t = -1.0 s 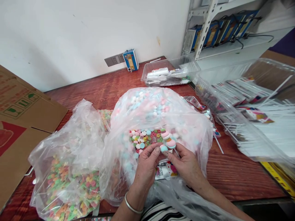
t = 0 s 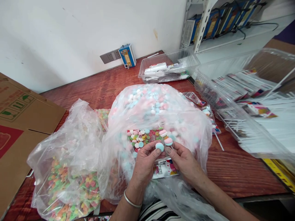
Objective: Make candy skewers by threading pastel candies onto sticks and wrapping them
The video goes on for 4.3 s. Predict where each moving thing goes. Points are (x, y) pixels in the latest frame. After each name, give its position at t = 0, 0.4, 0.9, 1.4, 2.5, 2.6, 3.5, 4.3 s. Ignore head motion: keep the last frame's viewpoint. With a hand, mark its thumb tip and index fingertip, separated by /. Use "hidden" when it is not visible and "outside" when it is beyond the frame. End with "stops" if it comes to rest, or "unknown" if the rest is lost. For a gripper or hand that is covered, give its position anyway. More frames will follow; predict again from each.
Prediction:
pastel candy skewer: (166, 139) (166, 154) (166, 155) (164, 156) (160, 152) (161, 153) (176, 140) (169, 137)
blue and white marshmallow: (159, 147) (147, 140) (149, 141) (151, 141) (150, 141) (149, 142) hidden hidden
left hand: (161, 149)/(160, 141) (149, 141)/(146, 136) (153, 143)/(148, 138) (153, 144)/(150, 140) (148, 137)/(152, 137) (149, 139)/(152, 138) (175, 186)/(181, 184) (162, 163)/(160, 164)
right hand: (167, 148)/(163, 146) (175, 166)/(175, 174) (173, 166)/(174, 176) (172, 166)/(172, 177) (168, 163)/(167, 169) (170, 164)/(168, 170) (184, 157)/(181, 162) (172, 146)/(169, 147)

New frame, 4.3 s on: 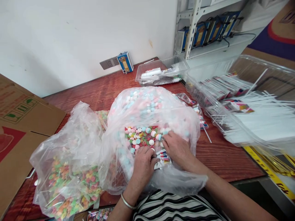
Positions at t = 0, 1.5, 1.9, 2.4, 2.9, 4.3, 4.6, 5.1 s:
clear printed candy wrapper: (161, 158) (156, 142) (147, 139) (149, 141) (150, 139) (145, 141) stops
left hand: (157, 157)/(156, 158) (153, 149)/(154, 145) (155, 140)/(156, 135) (148, 135)/(150, 140) (146, 135)/(147, 133) (139, 135)/(143, 140) (142, 136)/(144, 139) (148, 139)/(148, 142)
right hand: (166, 140)/(164, 142) (168, 136)/(163, 135) (160, 137)/(160, 138) (158, 138)/(167, 149) (159, 138)/(160, 142) (165, 140)/(158, 137) (156, 146)/(149, 143) (158, 143)/(155, 152)

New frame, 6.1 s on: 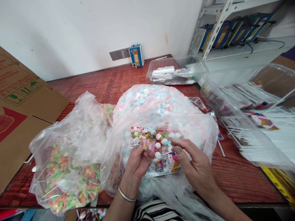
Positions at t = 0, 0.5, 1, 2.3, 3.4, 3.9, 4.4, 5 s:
pastel candy skewer: (166, 143) (167, 141) (168, 146) (161, 155) (160, 152) (162, 150) stops
clear printed candy wrapper: (144, 144) (133, 143) (135, 142) (139, 138) (146, 141) (146, 140) stops
left hand: (146, 142)/(143, 146) (135, 139)/(133, 145) (137, 137)/(136, 138) (140, 130)/(143, 131) (144, 130)/(148, 134) (147, 130)/(150, 136) stops
right hand: (175, 150)/(169, 144) (177, 147)/(175, 150) (194, 161)/(188, 159) (181, 168)/(179, 174) (174, 165)/(173, 172) (175, 161)/(172, 173) (173, 162)/(169, 164) (172, 159)/(173, 166)

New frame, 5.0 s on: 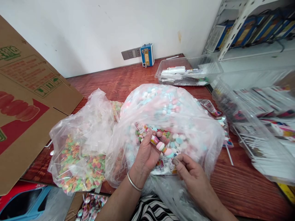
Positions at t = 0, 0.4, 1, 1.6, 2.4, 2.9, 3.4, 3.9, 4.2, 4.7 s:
pastel candy skewer: (163, 148) (163, 149) (165, 149) (162, 145) (162, 145) (162, 146) (157, 143) (162, 144) (161, 138) (157, 133)
clear printed candy wrapper: (151, 137) (152, 137) (158, 139) (150, 134) (154, 136) (155, 138) (151, 137) (161, 143) (161, 138) (156, 131)
left hand: (152, 129)/(155, 134) (153, 129)/(158, 138) (157, 132)/(164, 140) (153, 126)/(153, 126) (156, 127)/(160, 129) (156, 127)/(158, 127) (155, 126)/(155, 126) (158, 129)/(161, 127) (165, 134)/(167, 130) (174, 143)/(176, 141)
right hand: (173, 160)/(174, 167) (175, 158)/(177, 169) (172, 159)/(170, 164) (176, 160)/(171, 159) (177, 163)/(171, 155) (176, 161)/(173, 167) (176, 161)/(172, 162) (174, 156)/(173, 161) (172, 153)/(169, 157) (176, 151)/(170, 150)

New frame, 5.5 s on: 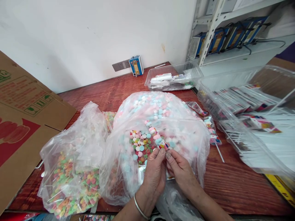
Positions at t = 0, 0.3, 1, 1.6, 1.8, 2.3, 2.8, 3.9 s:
pastel candy skewer: (156, 137) (156, 139) (158, 139) (163, 139) (167, 140) (167, 139) (160, 141) (152, 143)
clear printed candy wrapper: (155, 135) (155, 137) (157, 136) (163, 135) (167, 136) (166, 135) (158, 139) (150, 140)
left hand: (164, 148)/(165, 148) (159, 147)/(166, 145) (162, 148)/(164, 150) (168, 152)/(169, 159) (170, 153)/(174, 160) (172, 154)/(175, 166) (168, 153)/(172, 155) (163, 155)/(162, 153)
right hand: (165, 155)/(165, 161) (169, 157)/(168, 165) (167, 161)/(168, 169) (169, 151)/(167, 150) (166, 152)/(166, 153) (167, 149)/(170, 157) (169, 151)/(171, 162) (164, 159)/(161, 167)

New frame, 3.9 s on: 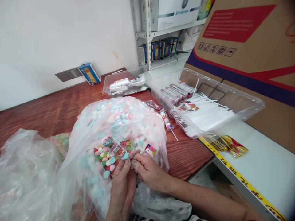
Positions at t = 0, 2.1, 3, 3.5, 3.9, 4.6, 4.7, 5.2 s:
pastel candy skewer: (118, 151) (119, 142) (127, 147) (129, 147) (127, 145) (123, 146) (123, 146) (138, 144)
clear printed candy wrapper: (116, 149) (117, 138) (127, 143) (129, 143) (127, 142) (122, 143) (123, 144) (139, 143)
gold twist tie: hidden (264, 173) (139, 161) (138, 162) (139, 160) (137, 154) (138, 153) (132, 157)
left hand: (131, 158)/(131, 156) (131, 157)/(127, 156) (133, 158)/(135, 158) (133, 156)/(134, 159) (131, 155)/(132, 159) (127, 154)/(129, 156) (126, 154)/(130, 158) (130, 158)/(135, 157)
right hand: (133, 161)/(132, 170) (268, 176)/(281, 192) (145, 161)/(141, 164) (145, 164)/(141, 172) (145, 162)/(142, 166) (146, 157)/(141, 160) (146, 156)/(143, 159) (134, 157)/(136, 162)

